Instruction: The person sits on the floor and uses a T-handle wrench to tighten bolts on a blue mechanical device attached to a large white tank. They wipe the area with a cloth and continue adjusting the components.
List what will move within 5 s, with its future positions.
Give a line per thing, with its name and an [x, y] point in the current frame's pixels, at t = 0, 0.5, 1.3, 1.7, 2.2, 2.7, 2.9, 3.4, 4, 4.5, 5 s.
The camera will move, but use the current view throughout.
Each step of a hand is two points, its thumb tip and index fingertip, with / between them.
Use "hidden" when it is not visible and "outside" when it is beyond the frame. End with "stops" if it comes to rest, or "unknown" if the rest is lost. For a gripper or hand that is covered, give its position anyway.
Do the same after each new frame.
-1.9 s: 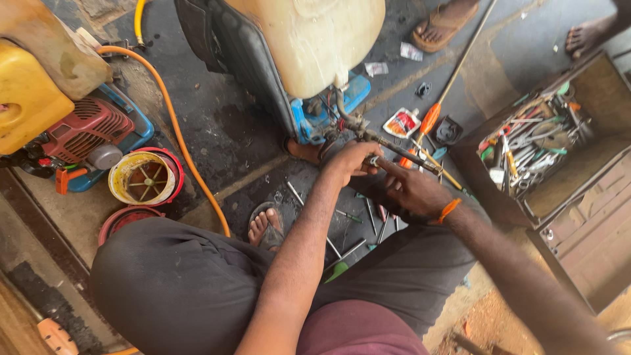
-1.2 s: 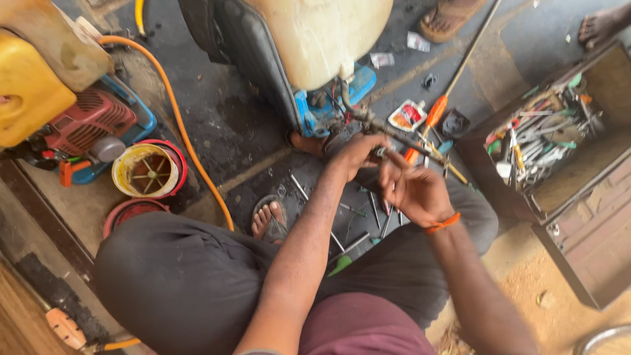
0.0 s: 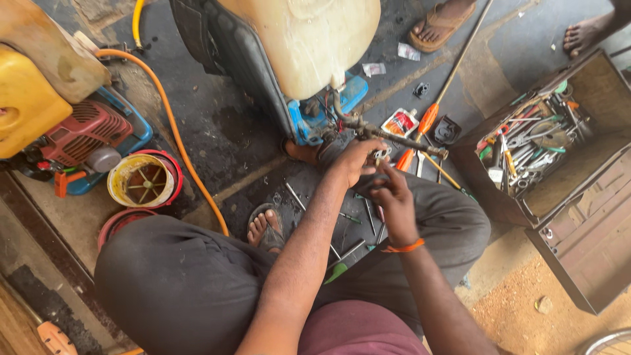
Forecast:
metal pump assembly with red knob: [374, 141] [374, 139] [369, 139] [376, 137] [375, 139] [373, 139] [374, 140] [369, 151] [375, 141] [377, 125] [372, 125]
blue cloth rag: hidden hidden hidden hidden [329, 253] hidden hidden hidden hidden [393, 165] [376, 166]
left hand: [382, 145]/[383, 143] [382, 146]/[383, 146] [382, 147]/[381, 146] [379, 142]/[383, 147] [376, 142]/[379, 142] [376, 143]/[380, 142] [378, 144]/[382, 143] [376, 153]/[379, 153] [386, 142]/[391, 145] [392, 131]/[396, 132] [388, 133]/[388, 136]
right hand: [379, 191]/[382, 160] [395, 181]/[387, 152] [384, 192]/[386, 157] [414, 172]/[399, 153] [378, 194]/[390, 149] [395, 187]/[402, 147] [375, 196]/[387, 155] [389, 198]/[394, 157] [297, 253]/[299, 240] [390, 183]/[409, 160] [360, 193]/[360, 166]

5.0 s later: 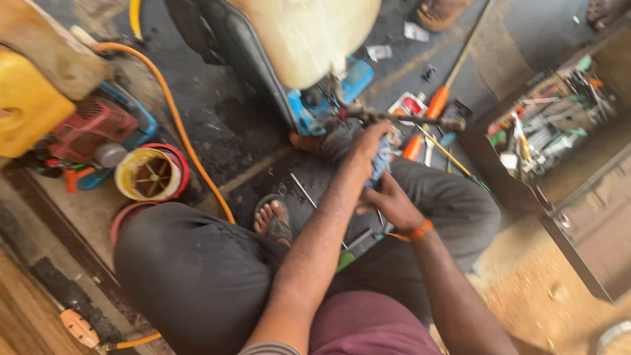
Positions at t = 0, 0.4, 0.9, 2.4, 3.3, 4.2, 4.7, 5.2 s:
metal pump assembly with red knob: [377, 119] [379, 127] [374, 132] [359, 126] [343, 122] [323, 117] [317, 115] [329, 122]
blue cloth rag: [380, 164] [383, 170] [373, 194] [361, 194] stops
left hand: [394, 127]/[394, 130] [393, 130]/[394, 127] [383, 138]/[386, 140] [367, 132]/[371, 138] [325, 128]/[334, 120] [299, 129]/[321, 125] [301, 139]/[316, 143] [352, 183]/[339, 185]
right hand: [364, 191]/[365, 163] [389, 210]/[394, 169] [382, 204]/[388, 204] [370, 150]/[378, 131] [335, 141]/[341, 117] [325, 108]/[294, 113] [313, 121]/[298, 124] [331, 131]/[312, 127]

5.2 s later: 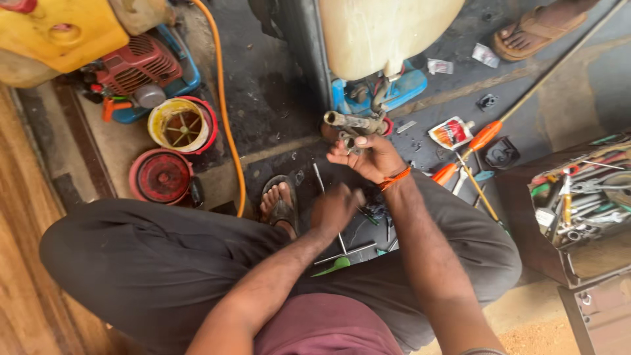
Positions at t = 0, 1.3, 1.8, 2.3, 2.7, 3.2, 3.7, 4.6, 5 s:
metal pump assembly with red knob: [359, 130] [361, 147] [365, 142] [401, 131] [408, 124] [396, 129] [390, 103] [379, 119] [377, 120]
left hand: [364, 197]/[352, 194] [325, 192]/[302, 182] [297, 160]/[340, 120] [345, 120]/[341, 115] [362, 111]/[368, 87] [354, 125]/[355, 99] [367, 143]/[363, 126] [381, 142]/[359, 120] [384, 143]/[359, 120]
right hand: [358, 141]/[341, 130] [346, 158]/[337, 145] [351, 157]/[349, 143] [387, 153]/[387, 129] [390, 137]/[396, 118] [391, 128]/[404, 102] [370, 107]/[395, 84] [378, 130]/[370, 108] [378, 130]/[371, 106]

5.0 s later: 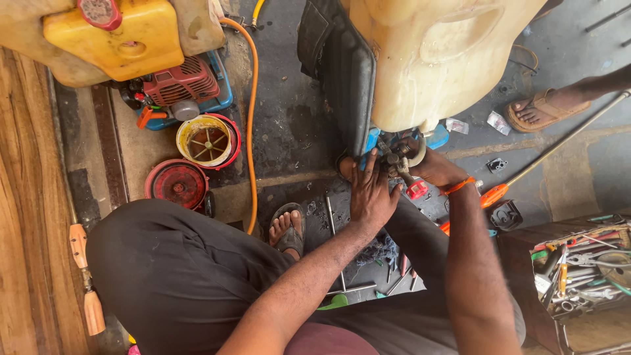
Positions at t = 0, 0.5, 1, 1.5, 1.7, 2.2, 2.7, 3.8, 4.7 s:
metal pump assembly with red knob: [397, 163] [395, 163] [391, 162] [381, 156] [378, 155] [380, 151] [377, 153] [393, 141] [384, 140]
left hand: [402, 186]/[381, 160] [397, 187]/[389, 164] [392, 189]/[380, 167] [391, 184]/[378, 174] [394, 173]/[377, 162] [393, 159]/[386, 159] [392, 155]/[383, 153] [391, 147]/[388, 143] [396, 142]/[345, 115]
right hand: [398, 172]/[393, 150] [396, 169]/[394, 153] [390, 165]/[391, 134] [384, 148]/[383, 131] [383, 145]/[383, 132] [382, 144]/[381, 130] [398, 120]/[384, 119] [404, 120]/[382, 118] [407, 115]/[382, 111]

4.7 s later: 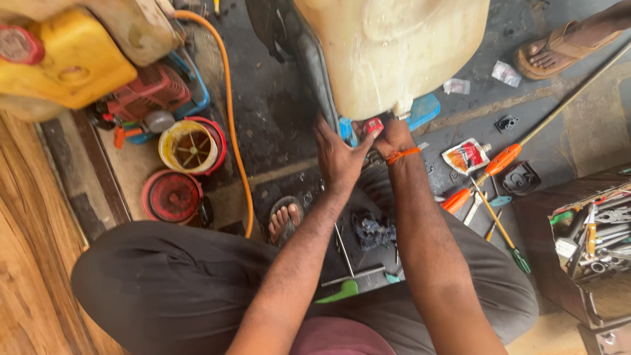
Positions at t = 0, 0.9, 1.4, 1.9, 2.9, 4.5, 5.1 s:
blue cloth rag: [375, 231] [375, 231] [375, 231] [375, 231] [349, 205] [370, 214] [394, 261]
white tank sprayer with blue base: [377, 59] [381, 56] [389, 54] [381, 91] [381, 91] hidden hidden
steel T-handle wrench: [341, 242] [341, 242] [341, 242] [341, 242] [341, 242] [342, 227] [378, 256]
left hand: [379, 133]/[320, 112] [377, 141]/[319, 115] [379, 142]/[322, 115] [350, 152]/[315, 134] [345, 198]/[351, 209] unknown
right hand: [394, 96]/[369, 94] [384, 123]/[387, 113] [388, 129]/[392, 122] [372, 210]/[382, 196] [351, 245]/[351, 216] [338, 210]/[352, 198] [358, 227]/[373, 212]

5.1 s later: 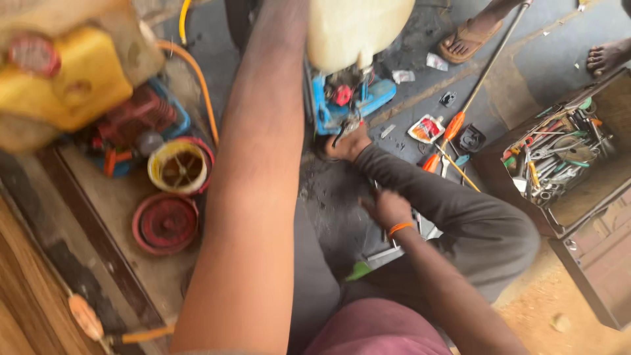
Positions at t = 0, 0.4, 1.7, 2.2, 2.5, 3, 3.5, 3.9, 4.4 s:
metal pump assembly with red knob: [342, 98] [342, 98] [342, 98] [388, 131] [385, 132] [387, 132] [397, 127] [404, 127] [407, 126]
blue cloth rag: [399, 222] [412, 200] stops
white tank sprayer with blue base: hidden [356, 28] [401, 65] [412, 66] [411, 69] [411, 72] [414, 63] stops
steel T-handle wrench: [385, 222] [395, 203] stops
right hand: [364, 197]/[372, 183] [384, 99]/[382, 97] [425, 135]/[434, 124] [417, 137]/[416, 128] [405, 142]/[414, 139] [398, 142]/[406, 137] [394, 145]/[406, 136] [389, 146]/[405, 138] [393, 139]/[400, 134]

